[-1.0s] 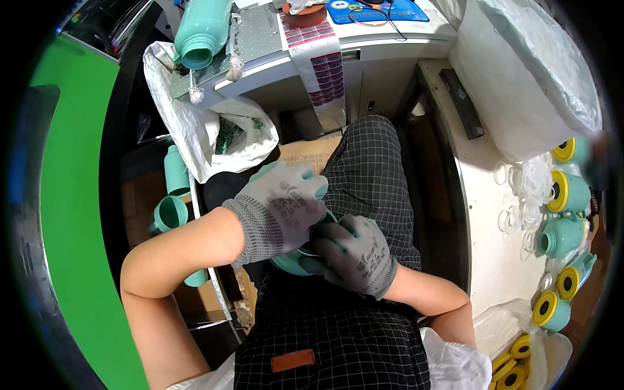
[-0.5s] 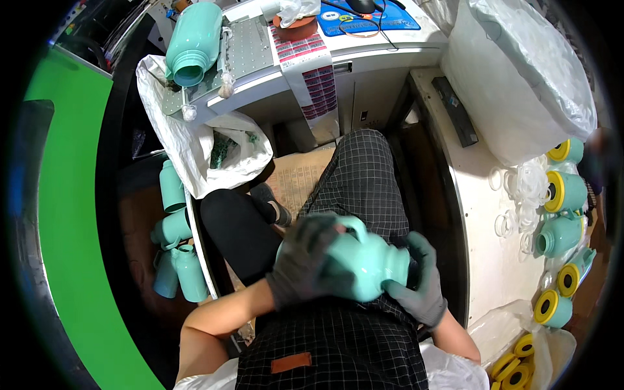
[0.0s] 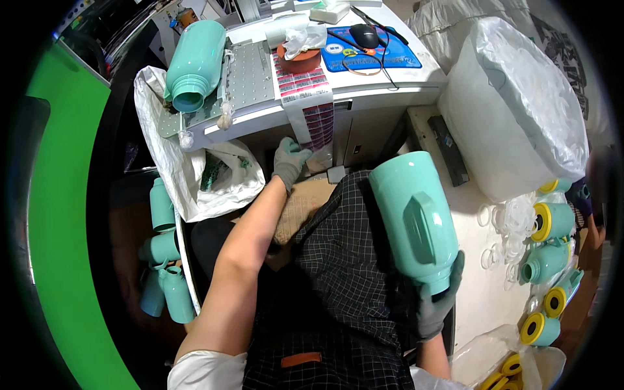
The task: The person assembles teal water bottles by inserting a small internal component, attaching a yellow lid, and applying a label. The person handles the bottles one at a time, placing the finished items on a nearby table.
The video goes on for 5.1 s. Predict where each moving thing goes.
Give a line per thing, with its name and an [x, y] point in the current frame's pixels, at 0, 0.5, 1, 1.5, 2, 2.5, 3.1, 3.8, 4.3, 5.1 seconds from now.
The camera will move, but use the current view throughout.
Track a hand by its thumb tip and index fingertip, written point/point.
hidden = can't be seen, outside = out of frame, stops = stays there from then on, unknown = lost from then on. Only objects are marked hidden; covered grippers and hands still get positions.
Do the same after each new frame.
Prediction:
teal bottle with handle: [415, 219] [413, 227] [401, 240] [396, 242] [399, 186] [329, 92] [196, 63] [201, 59] stops
teal bottle with handle: [196, 63] [196, 63] [196, 63] [196, 63] [184, 64] [181, 67] [226, 295] [258, 300] [297, 280] [306, 313]
strip of red barcode labels: [310, 115] [325, 123] [311, 116] [311, 116] [311, 116] [311, 116] [311, 116] [311, 116] [311, 116] hidden
small red barcode sticker: hidden hidden [318, 197] [372, 216] [384, 144] [291, 53] hidden hidden hidden hidden
left hand: [312, 155]/[299, 144] [317, 171]/[310, 152] [323, 201]/[322, 195] [356, 216]/[345, 210] [202, 112]/[210, 86] [211, 103]/[223, 82] [274, 294]/[252, 242] [243, 291]/[240, 243] [266, 238]/[269, 205] [272, 278]/[270, 236]
right hand: [427, 287]/[461, 257] [408, 293]/[453, 265] [386, 303]/[437, 279] [383, 302]/[429, 287] [409, 265]/[458, 226] [358, 177]/[416, 119] [211, 109]/[186, 78] [283, 185]/[290, 146] [497, 360]/[506, 366] [419, 315]/[448, 291]

